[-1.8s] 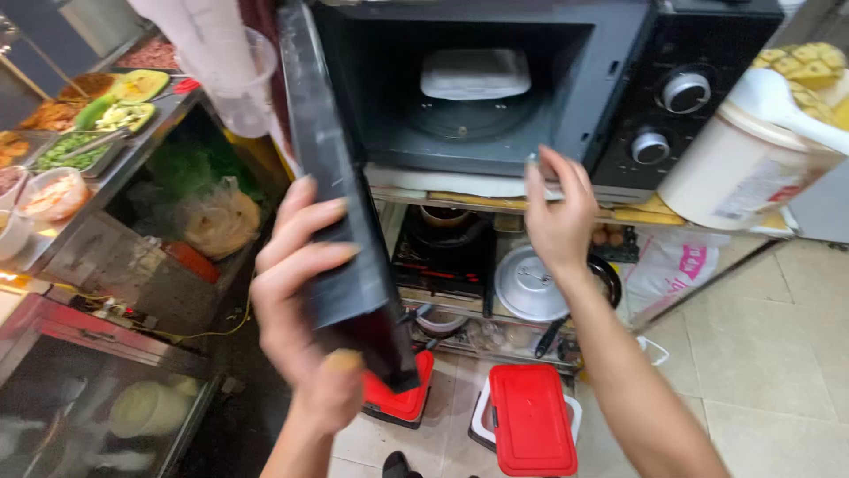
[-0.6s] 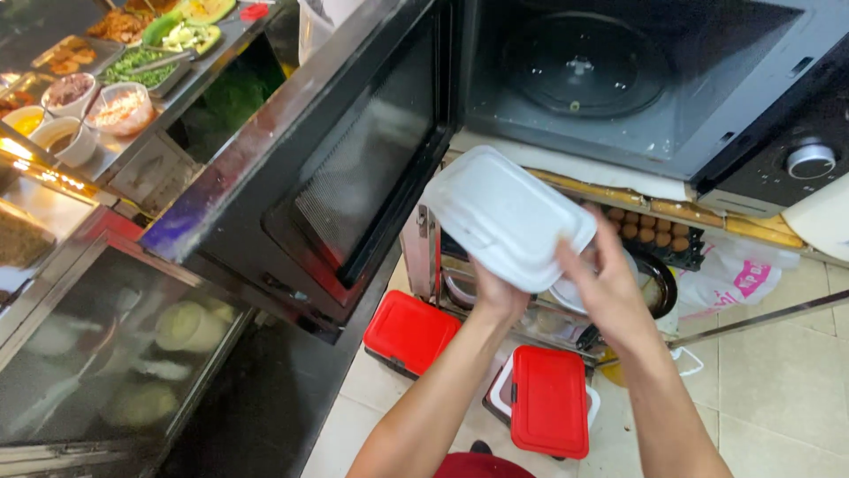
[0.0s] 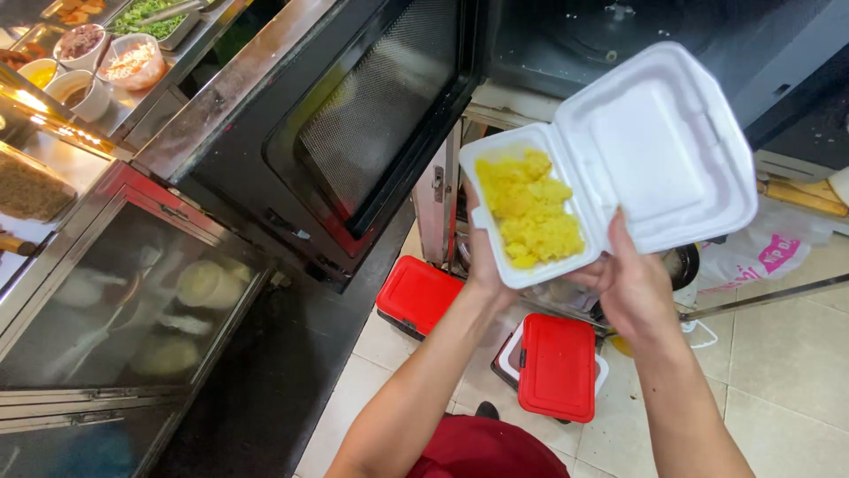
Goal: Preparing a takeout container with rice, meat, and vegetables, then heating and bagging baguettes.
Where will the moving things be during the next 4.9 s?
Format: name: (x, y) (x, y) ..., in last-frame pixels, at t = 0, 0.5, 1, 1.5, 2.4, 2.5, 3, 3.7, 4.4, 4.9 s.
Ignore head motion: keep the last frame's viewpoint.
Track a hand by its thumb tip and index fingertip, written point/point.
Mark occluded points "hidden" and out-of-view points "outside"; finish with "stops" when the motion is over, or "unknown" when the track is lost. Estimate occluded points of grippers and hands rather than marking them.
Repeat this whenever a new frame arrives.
white foam takeout box with yellow rice: (590, 179) (590, 180) (592, 184) (554, 226) (236, 347) (177, 320) (73, 166) (59, 9) outside outside
left hand: (466, 187)/(525, 171) (550, 238)/(540, 216) (506, 213)/(505, 200) (414, 248)/(502, 252) (164, 369)/(222, 364) (113, 349)/(171, 340) (35, 235)/(79, 201) (35, 35)/(82, 29) outside/(49, 2) outside/(51, 6)
right hand: (623, 215)/(594, 200) (618, 220)/(586, 207) (635, 212)/(604, 196) (617, 210)/(574, 199) (269, 310)/(272, 312) (215, 280)/(218, 285) (112, 123)/(113, 148) outside/(154, 20) outside outside

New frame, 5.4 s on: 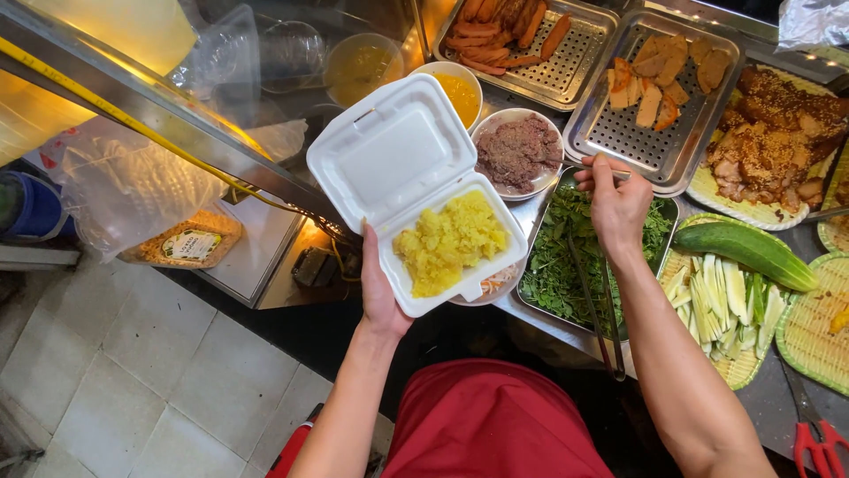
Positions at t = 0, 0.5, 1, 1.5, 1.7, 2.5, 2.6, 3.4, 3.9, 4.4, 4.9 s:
white foam takeout box with yellow rice: (417, 197) (423, 163) (422, 122) (424, 132) (430, 140) (410, 191) (411, 190) (465, 137) (439, 130) (399, 180) (565, 239)
long metal pate spoon: (577, 166) (606, 162) (504, 242) (583, 184) (596, 151) (560, 157) (559, 157) (504, 208) (543, 220) (548, 168) (555, 190)
left hand: (366, 227)/(412, 204) (382, 194)/(425, 167) (383, 164)/(425, 131) (377, 191)/(424, 153) (381, 196)/(430, 158) (364, 228)/(402, 198) (364, 228)/(403, 198) (409, 164)/(456, 144) (383, 162)/(436, 134) (340, 208)/(392, 185) (488, 237)/(533, 225)
right hand: (601, 158)/(585, 160) (644, 162)/(622, 159) (528, 296)/(520, 280) (632, 190)/(615, 184) (636, 166)/(622, 161) (569, 162)/(566, 162) (574, 160)/(569, 161) (534, 247)/(524, 236) (589, 255)/(572, 230) (558, 188)/(557, 173) (739, 365)/(741, 369)

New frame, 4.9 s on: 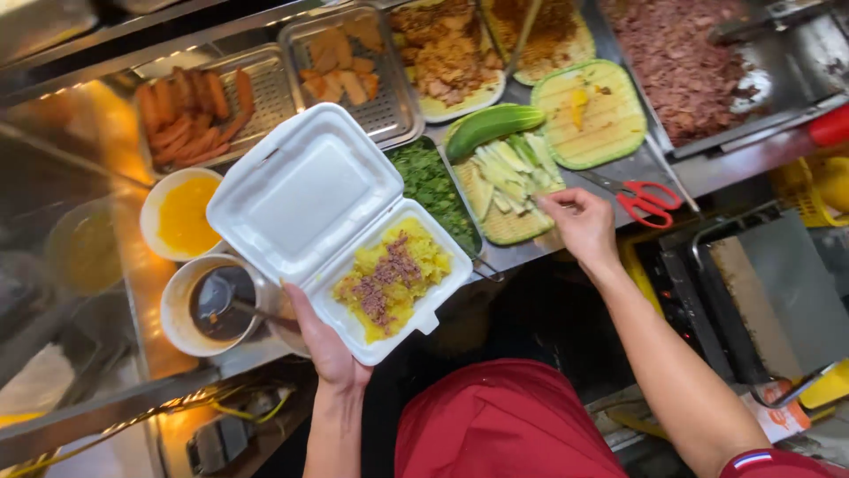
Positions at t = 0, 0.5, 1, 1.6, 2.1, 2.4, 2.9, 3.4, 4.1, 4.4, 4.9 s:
white foam takeout box with yellow rice: (345, 232) (611, 150) (645, 146) (639, 145) (639, 145) (639, 145) (639, 145) (646, 146) (531, 199) (381, 383) (229, 474)
red-handled scissors: (634, 197) (658, 230) (738, 205) (693, 224) (696, 219) (709, 230) (710, 235) (706, 157) (698, 102) (703, 127) (703, 127)
pale green cucumber strip: hidden hidden hidden (539, 164) (666, 177) (642, 175) (642, 183) hidden hidden hidden hidden
metal serving tongs: (475, 255) (475, 255) (475, 255) (475, 255) (475, 255) (475, 255) (475, 255) (475, 255) (475, 255) (475, 255) (417, 274)
left hand: (289, 285)/(325, 241) (572, 174)/(593, 166) (611, 166)/(596, 191) (536, 176)/(527, 174) (643, 195)/(638, 195) (624, 189)/(622, 190) (641, 185)/(623, 185) (607, 175)/(598, 190) (518, 268)/(516, 233) outside/(392, 398) outside
right hand: (544, 200)/(549, 201) (680, 242)/(668, 206) (759, 236)/(742, 218) (725, 248)/(699, 226) (729, 212)/(690, 231) (747, 228)/(707, 245) (754, 239)/(711, 246) (716, 170)/(707, 160) (702, 131)/(720, 122) (494, 265)/(486, 221) (447, 303)/(434, 270)

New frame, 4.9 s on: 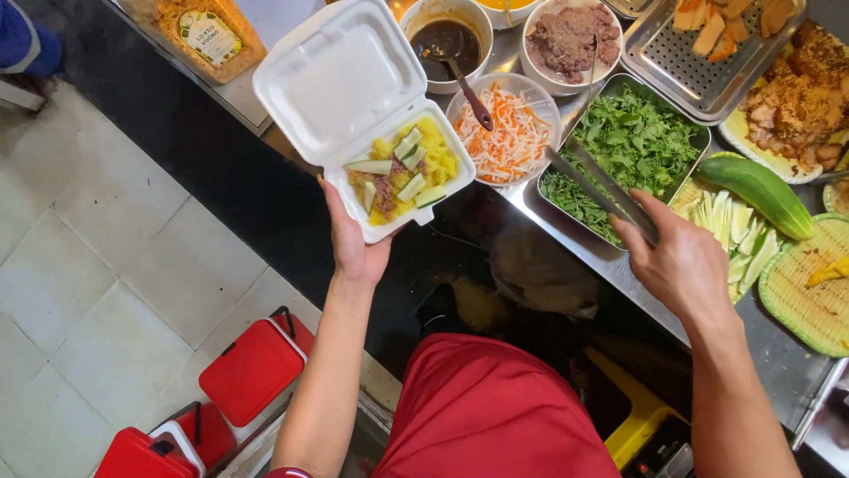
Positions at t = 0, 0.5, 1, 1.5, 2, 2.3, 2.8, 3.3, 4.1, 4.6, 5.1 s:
white foam takeout box with yellow rice: (366, 122) (373, 122) (397, 120) (423, 116) (444, 118) (394, 126) (453, 133) (722, 235) outside outside outside
metal serving tongs: (604, 190) (568, 149) (592, 149) (549, 181) (621, 182) (611, 129) (562, 173) (847, 321) (820, 290) (804, 271) (804, 271)
clump of shredded pickled carrot and radish: hidden (513, 129) (519, 119) (832, 389) stops
left hand: (320, 185)/(357, 155) (327, 180)/(362, 153) (348, 171)/(388, 151) (364, 169)/(407, 145) (376, 164)/(436, 146) (335, 182)/(384, 158) (381, 178)/(427, 158) (663, 244)/(688, 239) outside (831, 342)/(812, 338) (814, 329)/(823, 351)
right hand: (616, 224)/(635, 196) (567, 162)/(570, 141) (608, 176)/(613, 150) (555, 226)/(558, 179) (623, 243)/(654, 189) (606, 189)/(642, 151) (570, 225)/(599, 197) (813, 354)/outside outside outside outside

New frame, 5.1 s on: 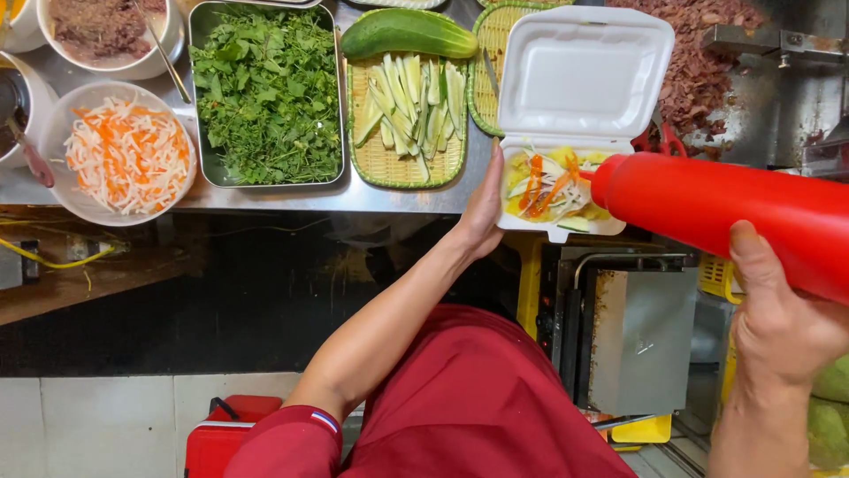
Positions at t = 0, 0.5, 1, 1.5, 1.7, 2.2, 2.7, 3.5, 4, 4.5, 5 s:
white foam takeout box with yellow rice: (576, 133) (563, 124) (609, 129) (664, 64) (627, 55) (310, 156) (2, 61) outside outside outside outside
metal serving tongs: (491, 73) (491, 73) (491, 73) (505, 87) (511, 92) (524, 105) (393, 14) outside outside outside outside
red sauce squeeze bottle: (730, 215) (783, 217) outside outside outside (841, 193) stops
orange-edged pork roll slice: hidden hidden hidden hidden hidden hidden hidden hidden outside outside (468, 182)
left hand: (495, 150)/(534, 152) (487, 145)/(527, 144) (528, 144)/(567, 149) (568, 103)/(601, 104) (531, 111)/(566, 95) (247, 255)/(288, 180) (2, 175)/(61, 114) outside outside/(20, 14) outside/(15, 25) outside
right hand: (735, 241)/(771, 225) (790, 238)/(823, 224) outside (835, 197)/(738, 190) (809, 210)/(733, 197) (522, 160)/(556, 107) (395, 46)/(413, 9) outside outside outside outside

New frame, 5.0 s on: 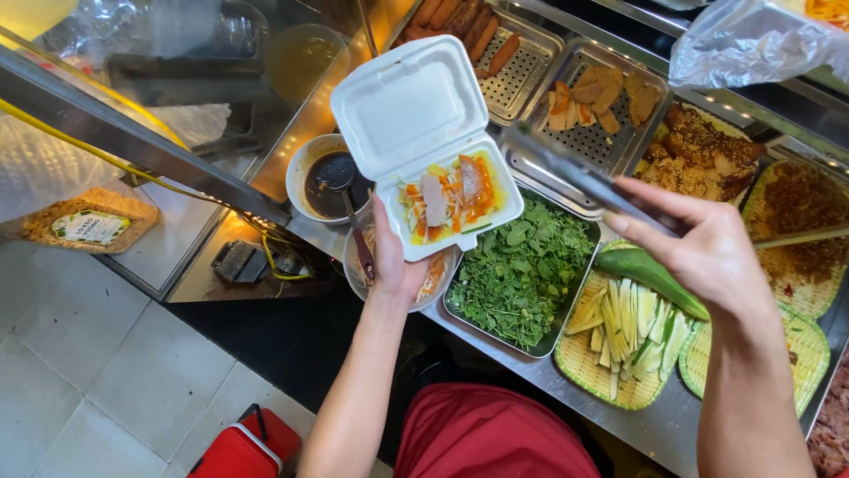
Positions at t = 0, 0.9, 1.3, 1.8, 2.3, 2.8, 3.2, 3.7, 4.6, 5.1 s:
white foam takeout box with yellow rice: (427, 150) (341, 157) (347, 156) (628, 285) (746, 423) (743, 416) stops
metal serving tongs: (597, 186) (466, 74) (473, 78) outside outside outside outside outside stops
pink sausage strips: hidden (422, 69) (430, 67) (803, 287) outside outside outside (763, 475) (749, 475) (742, 472)
left hand: (372, 196)/(410, 173) (289, 214)/(327, 183) (292, 212)/(332, 181) (551, 281)/(585, 289) (703, 408)/(697, 413) outside/(808, 475) (764, 462)/(757, 453) (751, 456)/(742, 444) (739, 455)/(730, 448) (738, 460)/(736, 459)
right hand: (614, 228)/(619, 190) (486, 94)/(479, 73) (495, 97)/(490, 75) (841, 427)/outside outside outside outside outside outside outside

